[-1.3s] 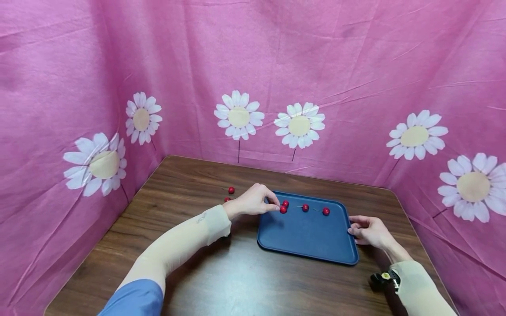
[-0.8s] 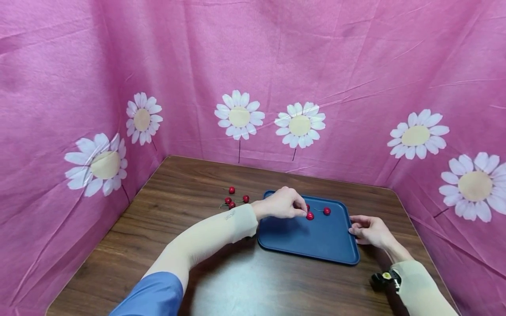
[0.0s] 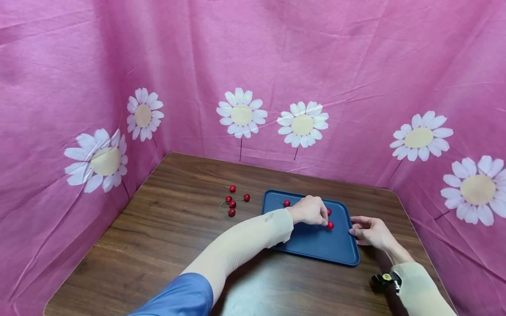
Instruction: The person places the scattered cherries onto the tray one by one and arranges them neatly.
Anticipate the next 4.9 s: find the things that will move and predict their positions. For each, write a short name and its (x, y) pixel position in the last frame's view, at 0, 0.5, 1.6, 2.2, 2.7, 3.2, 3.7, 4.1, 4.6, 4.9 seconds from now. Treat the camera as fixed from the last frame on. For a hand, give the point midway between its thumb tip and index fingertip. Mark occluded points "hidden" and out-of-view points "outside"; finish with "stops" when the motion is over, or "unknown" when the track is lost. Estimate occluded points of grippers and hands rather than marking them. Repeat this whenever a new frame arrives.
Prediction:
left hand: (334, 227) (332, 229) (333, 230) (332, 224) (292, 204) (262, 197) (236, 202) (228, 214) (231, 215) (233, 215)

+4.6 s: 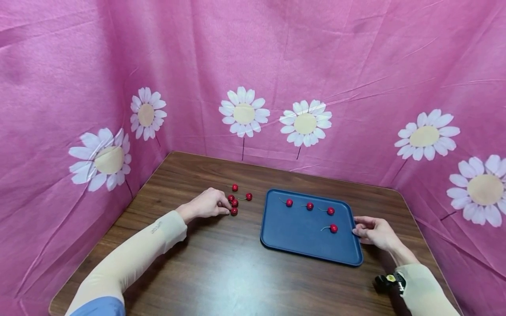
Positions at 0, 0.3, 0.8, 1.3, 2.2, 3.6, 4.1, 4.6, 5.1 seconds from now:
red cherry: (234, 212) (234, 212) (235, 213) (239, 208) (272, 205) (313, 226) stops
left hand: (233, 214) (235, 214) (235, 215) (240, 211) (273, 209) (315, 229) stops

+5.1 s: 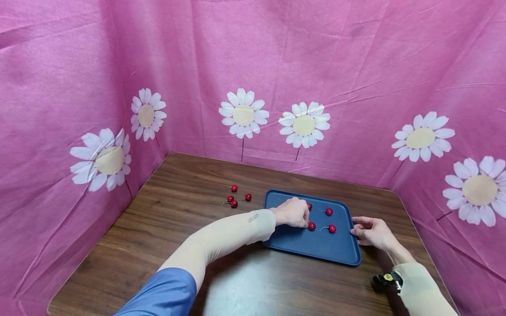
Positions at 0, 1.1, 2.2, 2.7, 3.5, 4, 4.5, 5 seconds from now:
red cherry: (230, 199) (230, 199) (230, 199) (230, 199) (230, 198) (231, 195) (243, 195) (260, 198)
left hand: (314, 228) (305, 214) (238, 192) (230, 203) (229, 203) (230, 200) (242, 200) (260, 202)

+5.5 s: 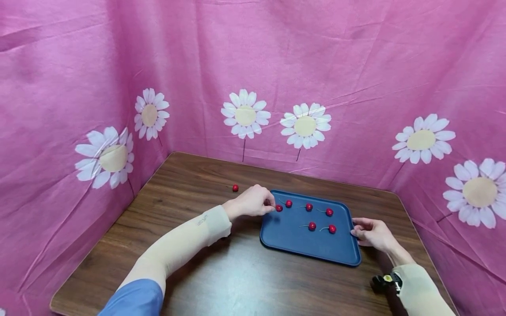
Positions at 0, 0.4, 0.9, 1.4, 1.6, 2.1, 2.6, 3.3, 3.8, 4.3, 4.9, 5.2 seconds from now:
red cherry: (279, 208) (289, 218) (290, 223) stops
left hand: (280, 211) (290, 221) (290, 225) (289, 225) (289, 225) (290, 225) (290, 225) (282, 213) (256, 201) (238, 204) stops

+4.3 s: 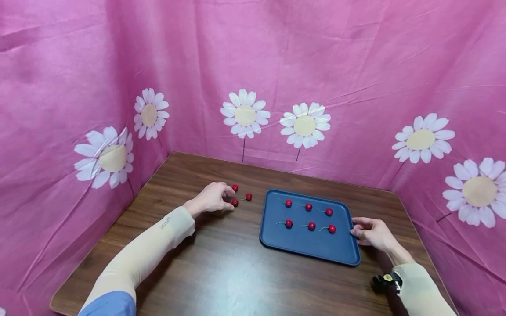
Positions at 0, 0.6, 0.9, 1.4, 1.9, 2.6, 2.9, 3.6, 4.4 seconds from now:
red cherry: (235, 203) (236, 203) (236, 203) (238, 201) (251, 200) (276, 204) (289, 208) (322, 234) (334, 251)
left hand: (238, 203) (237, 205) (237, 206) (238, 204) (250, 203) (277, 207) (291, 211) (324, 237) (337, 252)

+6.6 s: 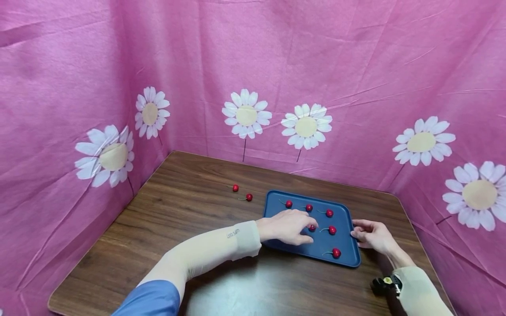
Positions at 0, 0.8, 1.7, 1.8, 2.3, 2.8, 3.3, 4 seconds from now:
red cherry: (236, 188) (236, 188) (236, 188) (236, 188) (237, 187) (238, 187) (242, 186) (267, 195)
left hand: (323, 237) (280, 215) (236, 187) (236, 187) (238, 188) (238, 188) (244, 187) (268, 197)

